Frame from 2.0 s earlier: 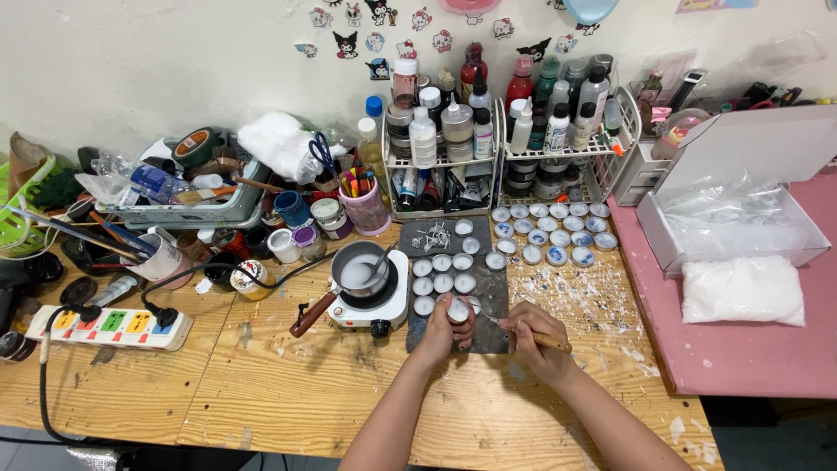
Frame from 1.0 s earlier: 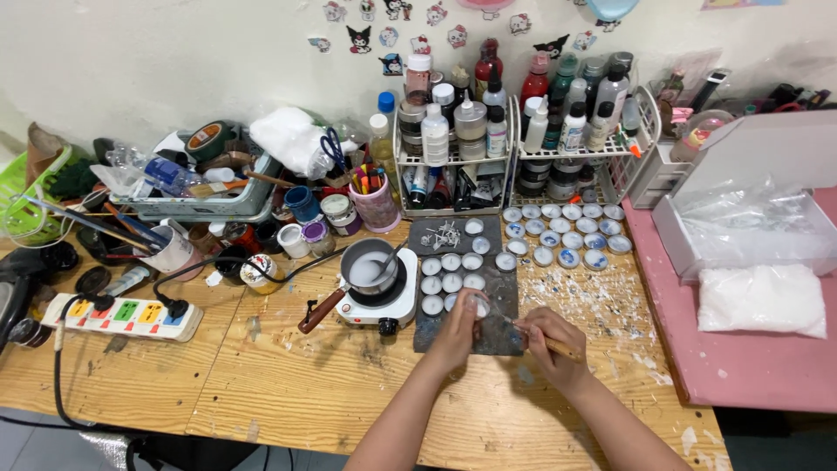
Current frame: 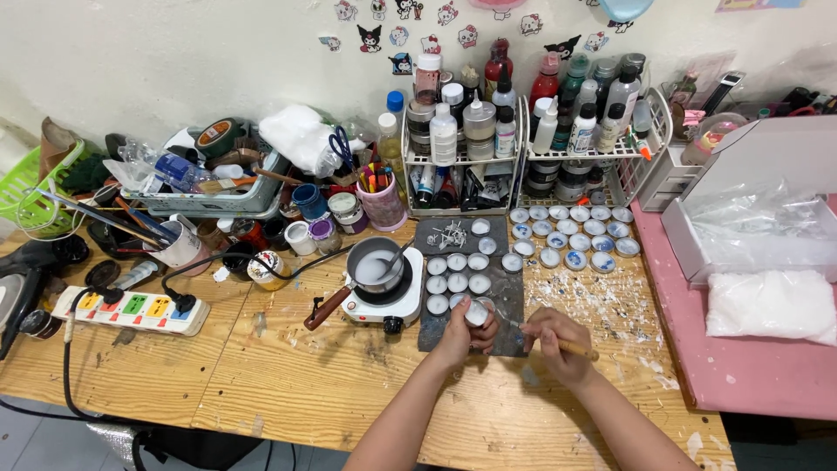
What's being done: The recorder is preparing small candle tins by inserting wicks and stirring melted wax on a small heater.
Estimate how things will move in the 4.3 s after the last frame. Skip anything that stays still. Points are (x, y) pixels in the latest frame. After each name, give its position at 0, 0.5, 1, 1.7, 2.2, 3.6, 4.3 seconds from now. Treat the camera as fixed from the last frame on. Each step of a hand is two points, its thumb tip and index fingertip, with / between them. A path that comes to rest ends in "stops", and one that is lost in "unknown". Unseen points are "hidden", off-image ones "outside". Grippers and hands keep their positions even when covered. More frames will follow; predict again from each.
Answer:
wooden-handled palette knife: (547, 339) (571, 318) (546, 337) (549, 307) (543, 303) (570, 315) (533, 345)
aluminium tealight cup: (476, 314) (479, 308) (478, 313) (475, 314) (474, 315) (481, 297) (480, 299)
white wax disc: (476, 314) (479, 308) (478, 313) (475, 314) (474, 315) (481, 297) (480, 299)
left hand: (467, 295)/(482, 325) (467, 295)/(487, 307) (468, 301)/(484, 314) (468, 297)/(479, 323) (470, 296)/(480, 324) (475, 293)/(489, 288) (476, 294)/(486, 288)
right hand: (542, 326)/(526, 329) (570, 304)/(552, 317) (541, 321)/(523, 327) (559, 292)/(539, 305) (560, 289)/(544, 300) (568, 301)/(548, 310) (526, 330)/(517, 330)

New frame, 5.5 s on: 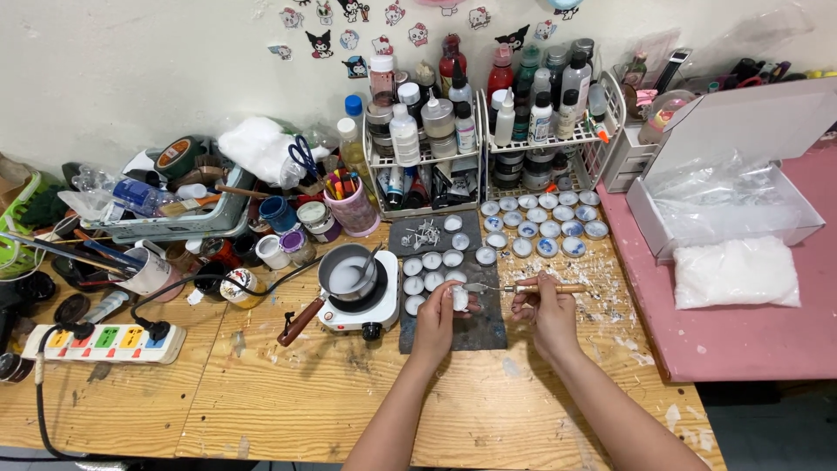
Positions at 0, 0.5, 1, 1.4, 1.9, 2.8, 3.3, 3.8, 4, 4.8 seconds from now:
wooden-handled palette knife: (526, 288) (525, 327) (515, 316) (533, 287) (529, 282) (511, 316) (499, 339) stops
aluminium tealight cup: (459, 298) (460, 297) (458, 298) (460, 300) (459, 300) (462, 294) (475, 297) (480, 302) (479, 302) (478, 318)
white wax disc: (459, 298) (460, 297) (458, 298) (460, 300) (459, 300) (462, 294) (475, 297) (480, 302) (479, 302) (478, 318)
left hand: (450, 290)/(466, 285) (453, 290)/(463, 282) (451, 291)/(457, 281) (455, 292)/(467, 287) (451, 291)/(469, 287) (456, 290)/(464, 280) (468, 298)/(473, 287) (470, 298)/(473, 290) (467, 294)/(474, 292) (470, 307)/(465, 310)
right hand: (541, 276)/(522, 287) (516, 308)/(508, 322) (508, 300)/(497, 314) (542, 271)/(523, 286) (548, 265)/(529, 278) (502, 320)/(493, 308) (488, 309)/(484, 289) (494, 305)/(487, 295) (493, 305)/(486, 296) (487, 321)/(480, 311)

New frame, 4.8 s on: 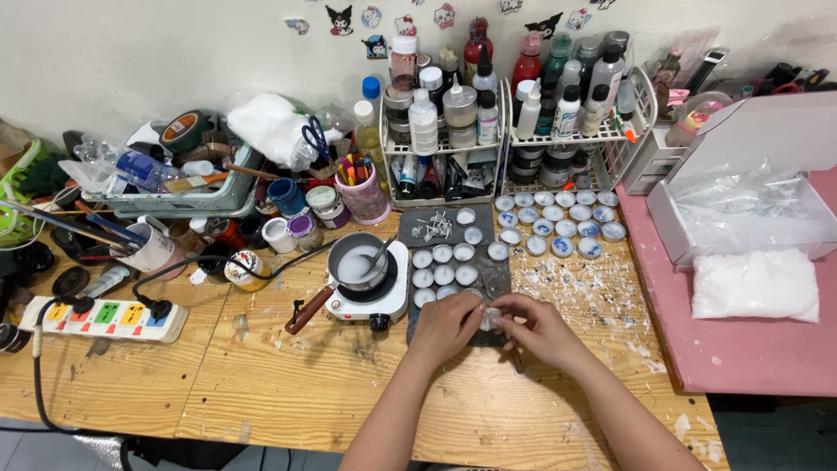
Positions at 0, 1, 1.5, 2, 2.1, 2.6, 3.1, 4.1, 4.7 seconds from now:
aluminium tealight cup: (489, 318) (489, 316) (492, 300) (490, 304) (491, 303) (492, 301) (495, 298) (491, 299) (483, 316)
white wax disc: (489, 318) (488, 316) (493, 300) (489, 304) (490, 304) (492, 301) (496, 293) (495, 297) (504, 289)
left hand: (482, 307)/(477, 309) (474, 298)/(478, 310) (490, 298)/(485, 298) (482, 297)/(484, 290) (481, 297)/(483, 290) (476, 290)/(482, 290) (484, 293)/(490, 288) (468, 284)/(480, 284) (474, 287)/(473, 278)
right hand: (498, 322)/(490, 311) (501, 313)/(493, 304) (506, 306)/(502, 293) (504, 307)/(498, 298) (503, 307)/(498, 300) (507, 301)/(500, 295) (511, 303)/(510, 290) (506, 300)/(497, 296) (515, 294)/(511, 289)

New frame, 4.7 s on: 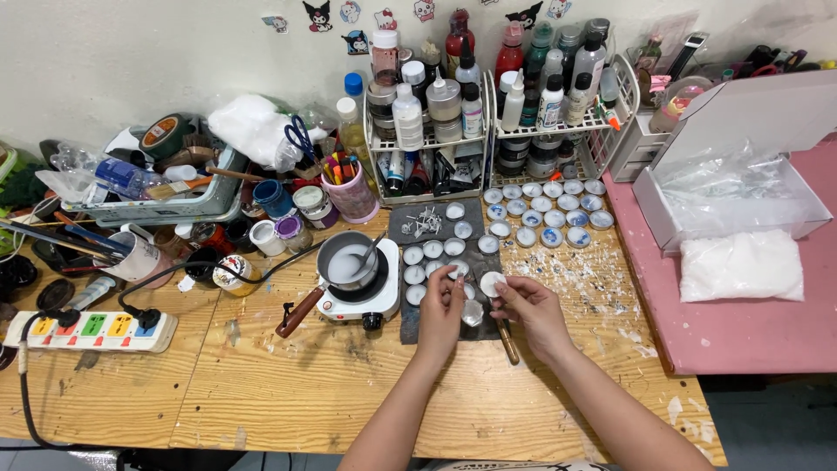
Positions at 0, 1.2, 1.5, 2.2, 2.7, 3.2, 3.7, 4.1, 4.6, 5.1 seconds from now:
aluminium tealight cup: (472, 311) hidden hidden hidden hidden (466, 304) (471, 303) (481, 299) (478, 307) (489, 295)
white wax disc: (493, 284) (490, 300) (489, 300) (418, 269) (342, 266) stops
left hand: (462, 283)/(461, 274) (484, 295)/(478, 295) (483, 294)/(479, 298) (465, 287)/(471, 277) (480, 310)/(479, 294) (450, 285)/(447, 278) (466, 301)/(464, 293) (478, 306)/(473, 299) (477, 301)/(478, 287) (486, 309)/(486, 291)
right hand: (504, 288)/(500, 283) (495, 295)/(490, 293) (497, 294)/(491, 294) (422, 269)/(425, 255) (334, 258)/(337, 253) (491, 263)/(487, 263) (491, 301)/(484, 285) (496, 300)/(492, 292) (490, 308)/(485, 291) (499, 301)/(495, 293)

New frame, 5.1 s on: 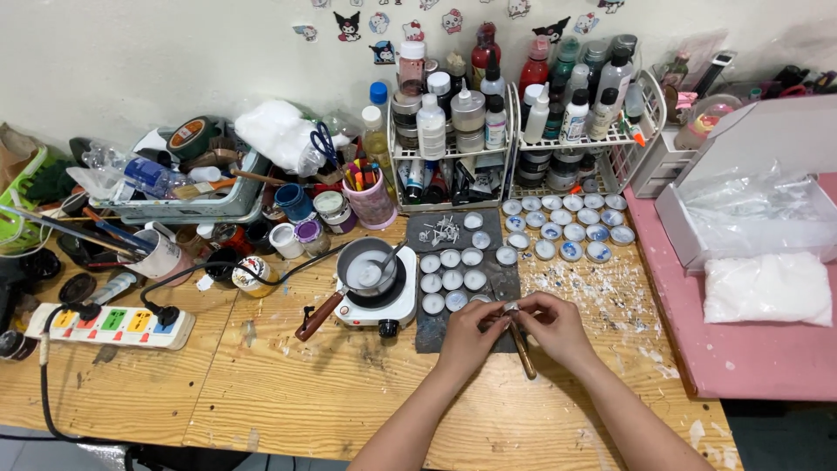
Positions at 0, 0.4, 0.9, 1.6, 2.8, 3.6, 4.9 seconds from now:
aluminium tealight cup: (510, 309) (507, 310) (507, 315) (587, 288) (633, 273) stops
tealight candle in metal tin: (480, 301) (480, 301) (480, 301) hidden (502, 306) (503, 305) (484, 309)
left hand: (506, 323)/(507, 305) (509, 321)/(511, 304) (504, 318)/(507, 306) (491, 314)/(489, 307) (506, 321)/(495, 288) (493, 306)/(490, 293) (335, 318)/(276, 312)
right hand: (519, 315)/(515, 306) (522, 315)/(517, 308) (520, 320)/(510, 307) (602, 289)/(602, 277) (517, 308)/(509, 294) (516, 311)/(510, 304) (409, 265)/(411, 235)

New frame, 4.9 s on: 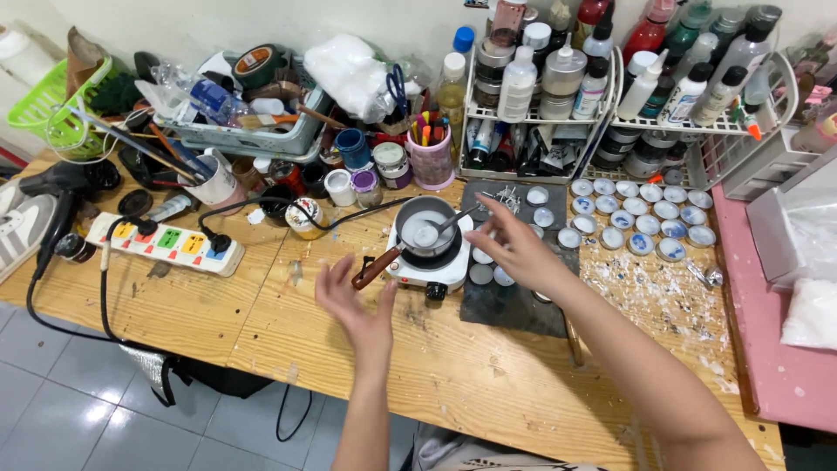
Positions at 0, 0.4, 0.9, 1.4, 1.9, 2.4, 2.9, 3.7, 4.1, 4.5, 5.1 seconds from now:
left hand: (388, 279)/(331, 264) (359, 255)/(360, 253) stops
right hand: (470, 235)/(474, 204) (456, 206)/(452, 213) (414, 220)/(421, 215) (474, 180)/(465, 195) (448, 179)/(449, 190) (458, 176)/(455, 193) (464, 175)/(458, 193) (461, 168)/(458, 186) (443, 184)/(445, 193) (462, 173)/(457, 192) (474, 171)/(467, 191)

